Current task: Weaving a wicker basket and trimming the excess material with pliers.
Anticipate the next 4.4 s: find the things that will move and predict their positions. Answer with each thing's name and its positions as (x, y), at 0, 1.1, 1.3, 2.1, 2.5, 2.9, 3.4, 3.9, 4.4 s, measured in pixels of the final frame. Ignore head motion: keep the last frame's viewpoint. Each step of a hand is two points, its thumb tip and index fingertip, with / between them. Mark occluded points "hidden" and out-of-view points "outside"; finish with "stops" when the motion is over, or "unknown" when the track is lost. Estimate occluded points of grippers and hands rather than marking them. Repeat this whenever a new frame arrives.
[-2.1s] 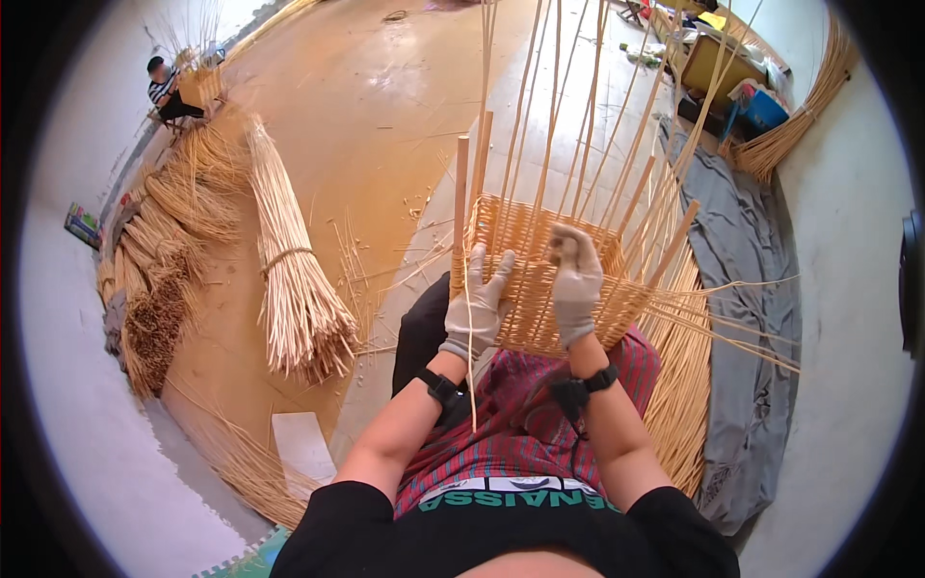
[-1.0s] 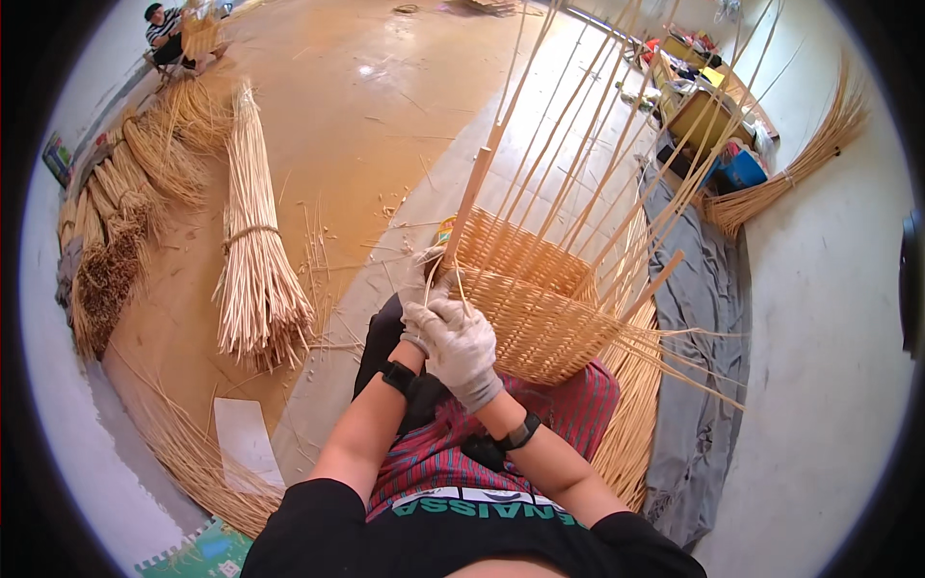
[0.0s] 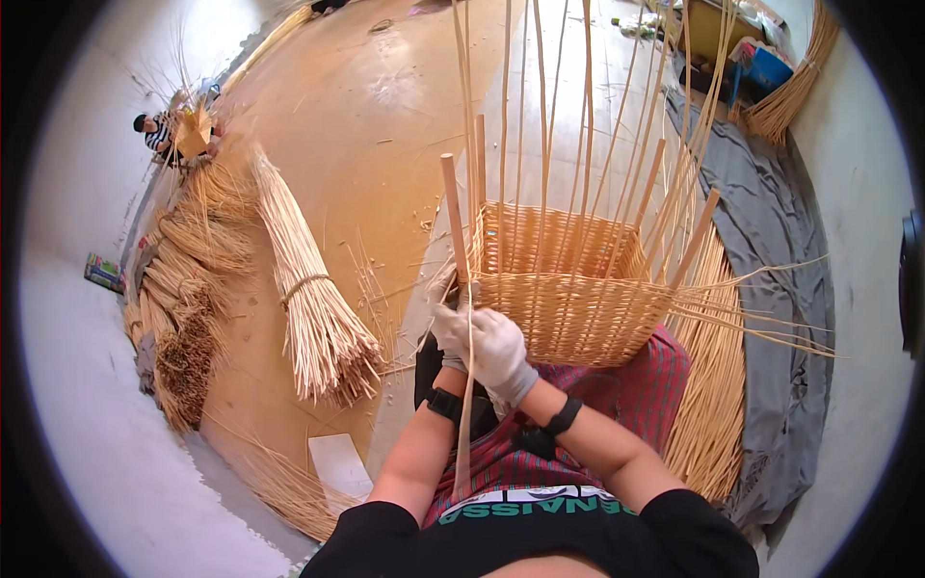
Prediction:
woven wicker basket: (561, 286) (562, 286) (562, 285) (547, 292) (547, 288) (524, 275) (553, 286) (567, 295) (557, 312)
blue-handled pliers: hidden hidden hidden hidden (624, 417) (624, 417) (656, 412) (697, 402) (658, 340)
left hand: (479, 299)/(468, 283) (470, 278)/(473, 264) (476, 276)/(477, 261) (545, 386)/(550, 378) (485, 260)/(477, 232) (452, 246)/(444, 240) (504, 264)/(493, 271) (573, 331)/(570, 310) (648, 329)/(641, 322)
right hand: (450, 334)/(447, 312) (503, 234)/(489, 200) (561, 298)/(543, 274) (658, 424)/(659, 411) (613, 453)/(612, 448) (583, 428)/(580, 422) (606, 404)/(612, 393) (704, 398)/(698, 388) (638, 338)/(653, 312)

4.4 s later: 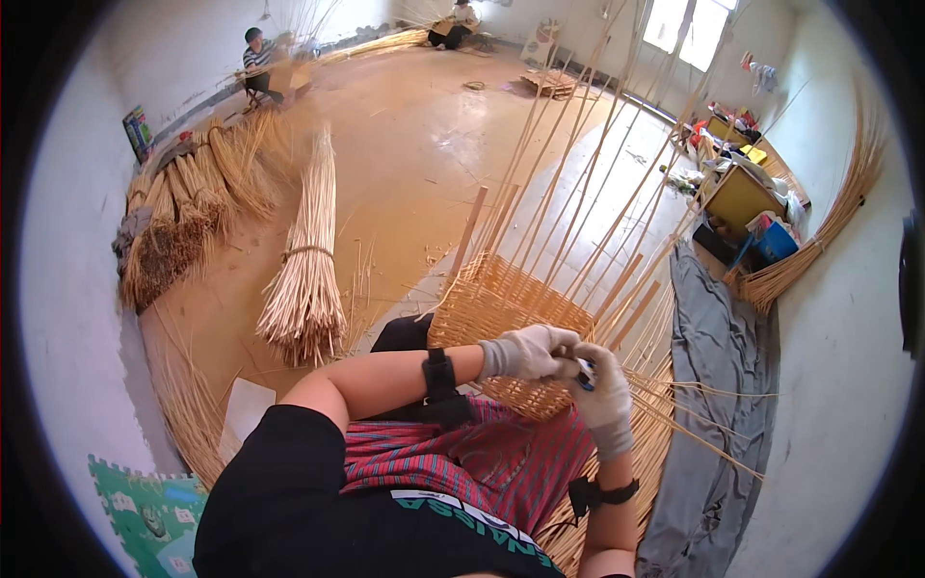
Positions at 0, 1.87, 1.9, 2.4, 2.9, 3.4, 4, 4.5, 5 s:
woven wicker basket: (513, 329) (530, 333) (524, 333) (507, 327) (499, 320) (515, 352) (573, 345) (537, 346) (524, 329)
left hand: (579, 367)/(575, 363) (586, 359)/(605, 344) (588, 358)/(606, 341) (595, 366)/(607, 345) (595, 352)/(596, 349) (564, 346)/(569, 303) (607, 349)/(588, 285) (482, 327)/(488, 290) (469, 330)/(467, 298)
right hand: (568, 373)/(586, 353) (552, 444)/(558, 435) (550, 443)/(555, 432) (633, 575)/(614, 570) outside (686, 467)/(671, 463) (685, 394)/(679, 378) (573, 382)/(587, 374) (569, 364)/(587, 347)

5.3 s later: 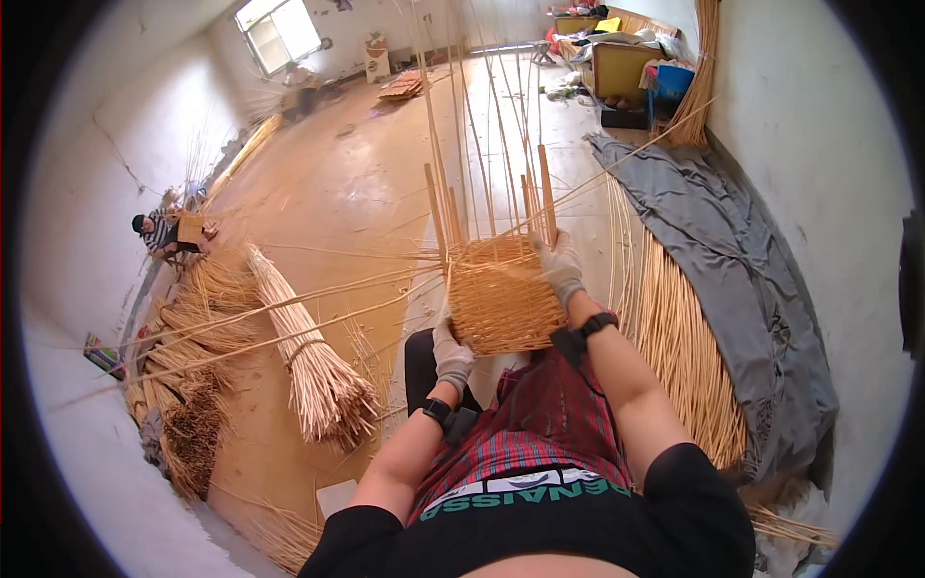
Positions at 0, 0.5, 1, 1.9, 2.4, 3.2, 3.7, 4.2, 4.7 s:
left hand: (463, 334)/(448, 315) (467, 343)/(452, 322) (506, 277)/(498, 262) (520, 287)/(519, 282) (469, 336)/(452, 321) (454, 317)/(448, 297) (450, 324)/(452, 324) (481, 303)/(467, 295) (491, 298)/(487, 296)
right hand: (538, 240)/(552, 231) (521, 247)/(529, 249) (532, 267)/(539, 268) (542, 273)/(548, 269) (541, 293)/(561, 277) (461, 377)/(433, 371) (549, 273)/(552, 271) (558, 281)/(557, 290) (448, 210)/(450, 197)

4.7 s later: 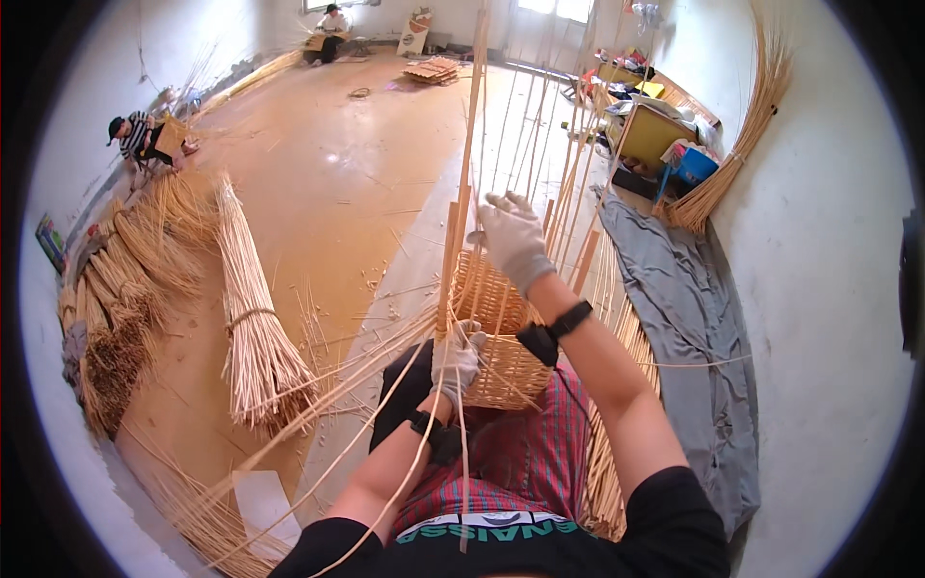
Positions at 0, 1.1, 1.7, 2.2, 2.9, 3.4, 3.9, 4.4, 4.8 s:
left hand: (485, 335)/(478, 330) (476, 323)/(478, 329) (475, 340)/(459, 316) (496, 349)/(493, 317) (507, 364)/(524, 329) (440, 353)/(433, 332) (467, 334)/(456, 296) (466, 328)/(447, 311) (451, 341)/(452, 335)
right hand: (476, 234)/(482, 220) (526, 281)/(538, 258) (516, 326)/(529, 293) (569, 330)/(574, 317) (543, 342)/(557, 328) (423, 392)/(420, 375) (520, 333)/(516, 328) (538, 305)/(554, 285) (572, 337)/(574, 334)

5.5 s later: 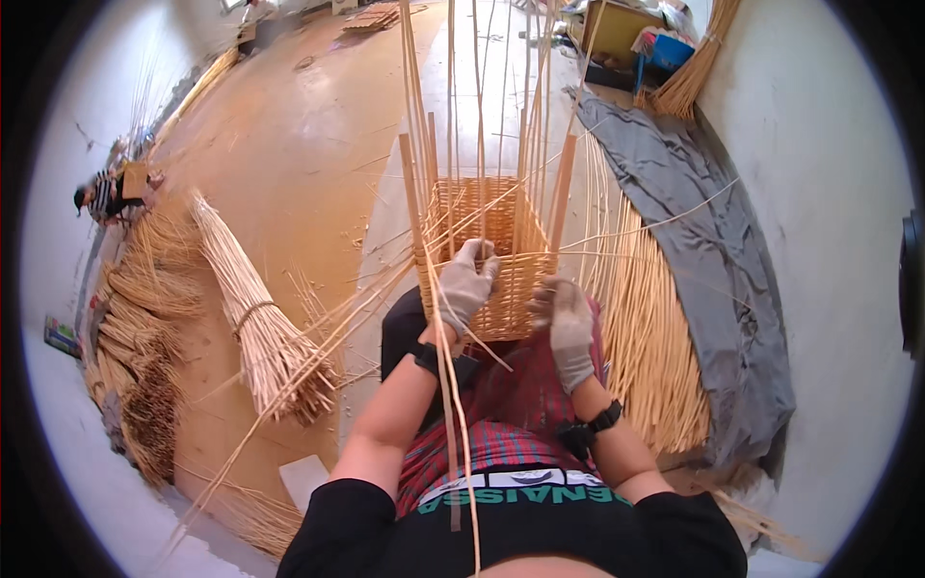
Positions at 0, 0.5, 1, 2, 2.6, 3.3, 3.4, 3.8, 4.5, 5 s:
woven wicker basket: (487, 260) (502, 252) (506, 262) (487, 257) (486, 264) (479, 265) (475, 267) (483, 264) (503, 262) (506, 262)
left hand: (495, 262)/(488, 256) (437, 292)/(428, 265) (447, 293)/(429, 269) (476, 249)/(477, 244) (480, 243)/(476, 261) (523, 248)/(511, 252) (529, 259)/(508, 245) (489, 265)/(490, 249) (446, 289)/(442, 282) (433, 307)/(438, 300)
right hand: (566, 282)/(558, 275) (444, 195)/(493, 216) (474, 216)/(471, 212) (482, 236)/(508, 181) (543, 272)/(543, 268) (625, 220)/(634, 202) (613, 250)/(617, 230) (542, 242)/(554, 224) (552, 240)/(573, 228) (412, 342)/(413, 317)

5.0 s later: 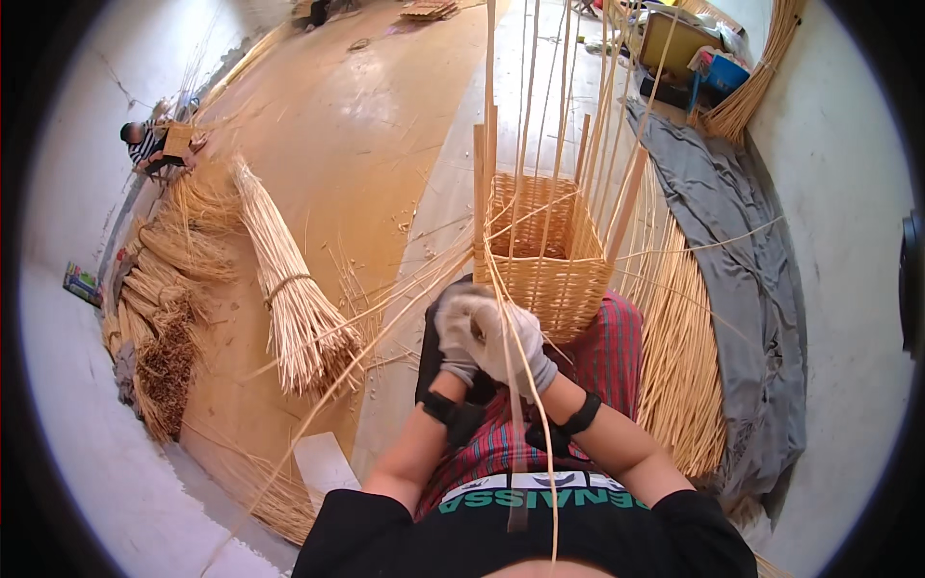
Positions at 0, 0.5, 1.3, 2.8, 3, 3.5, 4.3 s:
woven wicker basket: (542, 260) (537, 257) (525, 254) (533, 257) (524, 257) (533, 254) (532, 253)
left hand: (464, 299)/(469, 292) (459, 281)/(457, 267) (499, 266)/(472, 239) (540, 243)/(534, 257) (531, 256)/(527, 258) (464, 287)/(466, 276) (505, 248)/(513, 224)
right hand: (446, 334)/(450, 308) (455, 341)/(460, 329) (559, 285)/(559, 276) (592, 204)/(616, 163) (580, 283)/(593, 259) (452, 339)/(443, 322) (531, 212)/(523, 192)

